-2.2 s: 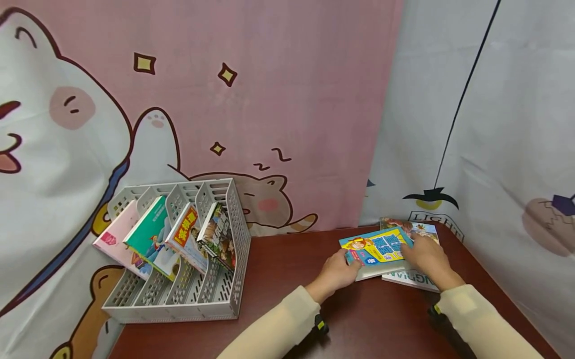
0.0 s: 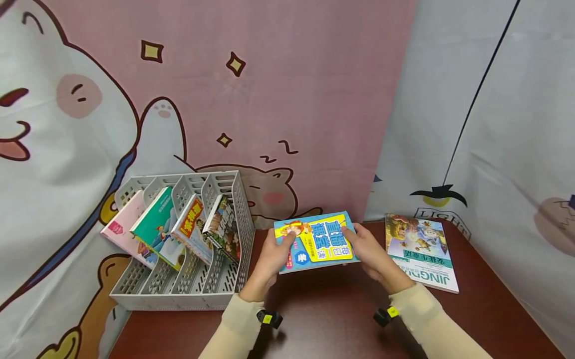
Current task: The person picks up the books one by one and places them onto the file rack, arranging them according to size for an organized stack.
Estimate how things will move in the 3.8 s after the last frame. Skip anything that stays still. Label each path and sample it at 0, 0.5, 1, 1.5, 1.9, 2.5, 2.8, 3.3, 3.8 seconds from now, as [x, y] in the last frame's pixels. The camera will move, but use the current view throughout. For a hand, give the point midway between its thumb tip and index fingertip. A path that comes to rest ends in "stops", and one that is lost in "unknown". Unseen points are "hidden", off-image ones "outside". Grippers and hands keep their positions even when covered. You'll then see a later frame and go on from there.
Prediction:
blue and yellow book: [316, 241] [325, 256] [323, 259] [317, 241] [307, 230] [312, 232] [306, 242] [299, 247] [280, 242]
left hand: [293, 231] [302, 240] [315, 253] [307, 237] [298, 231] [302, 232] [294, 221] [291, 219] [274, 216]
right hand: [345, 228] [346, 229] [337, 227] [343, 213] [322, 233] [329, 235] [326, 242] [318, 247] [307, 261]

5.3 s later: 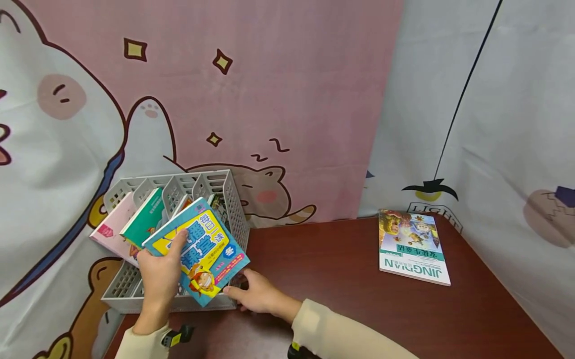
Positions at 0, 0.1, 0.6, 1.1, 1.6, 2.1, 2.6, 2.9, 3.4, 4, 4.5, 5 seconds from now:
blue and yellow book: [199, 249] [195, 250] [168, 260] [147, 260] [151, 234] [163, 218] [159, 206] [167, 207] [161, 209] [175, 218] [184, 223] [185, 220]
left hand: [182, 227] [177, 228] [147, 239] [128, 239] [142, 215] [155, 197] [147, 187] [154, 190] [146, 194] [166, 201] [175, 216] [178, 209]

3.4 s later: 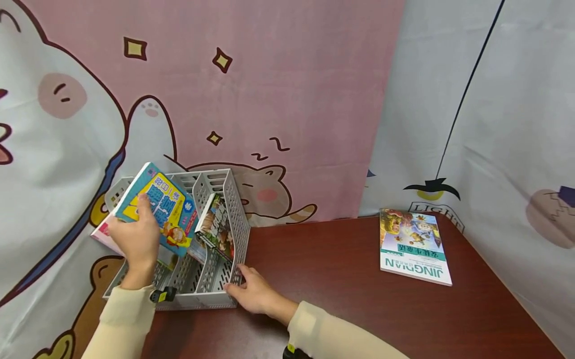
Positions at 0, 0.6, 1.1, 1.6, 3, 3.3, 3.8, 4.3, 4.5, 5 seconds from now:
blue and yellow book: [161, 208] [176, 217] [185, 222] [186, 219] [190, 229] stops
left hand: [146, 193] [167, 200] [176, 215] [178, 208] [189, 212] [188, 211] [213, 218] [263, 238] [278, 246] [313, 258]
right hand: [233, 276] [232, 276] [232, 276] [232, 276] [232, 277] [232, 277] [233, 277] [239, 278] [258, 280] [320, 266]

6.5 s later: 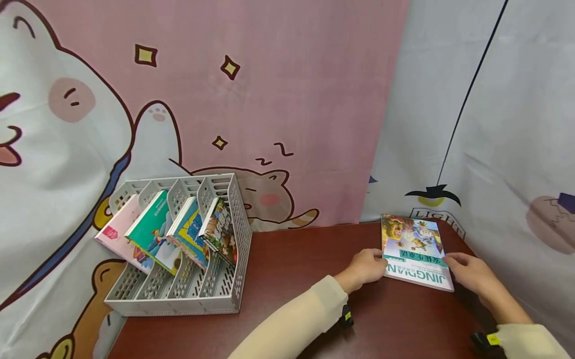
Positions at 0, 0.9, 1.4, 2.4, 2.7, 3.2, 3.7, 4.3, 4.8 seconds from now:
white JINGDIAN fairy tale book: [415, 250] [416, 248] [414, 244] [365, 235] [342, 239] [322, 251] [322, 249] [328, 274] [331, 272]
left hand: [390, 259] [390, 258] [387, 256] [344, 235] [329, 238] [309, 249] [304, 246] [300, 244] [307, 248]

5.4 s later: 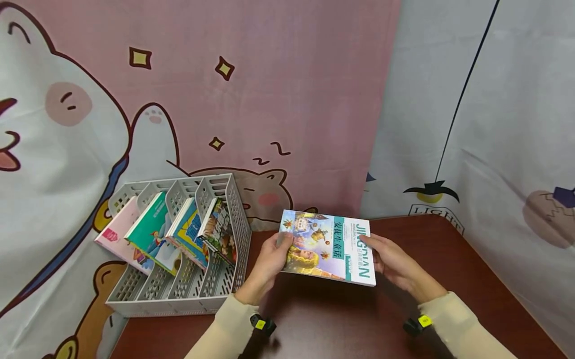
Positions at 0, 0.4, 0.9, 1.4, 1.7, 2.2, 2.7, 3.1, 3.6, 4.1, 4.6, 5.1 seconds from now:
white JINGDIAN fairy tale book: [327, 246] [327, 243] [329, 242] [329, 267] [331, 281] [329, 270] [325, 246] [319, 236] [321, 234] [317, 250] [314, 253] [303, 250]
left hand: [296, 237] [296, 239] [299, 241] [306, 252] [321, 265] [318, 259] [312, 242] [307, 239] [306, 240] [296, 222] [294, 220] [287, 217]
right hand: [361, 238] [359, 235] [361, 232] [360, 241] [356, 247] [357, 234] [352, 230] [336, 237] [338, 235] [339, 245] [335, 246] [326, 250]

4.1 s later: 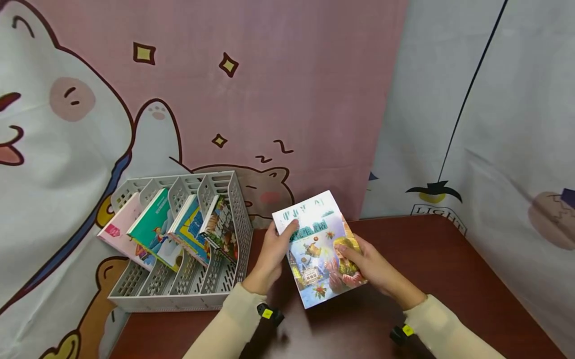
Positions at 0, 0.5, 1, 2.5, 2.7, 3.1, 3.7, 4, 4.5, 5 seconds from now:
white JINGDIAN fairy tale book: [319, 248] [316, 252] [305, 248] [211, 240] [206, 241] [199, 240] [160, 250] [135, 257] [100, 263] [80, 263]
left hand: [298, 220] [297, 218] [290, 215] [197, 218] [193, 219] [184, 219] [137, 226] [112, 232] [76, 239] [48, 237]
right hand: [341, 244] [337, 245] [328, 248] [247, 276] [240, 271] stops

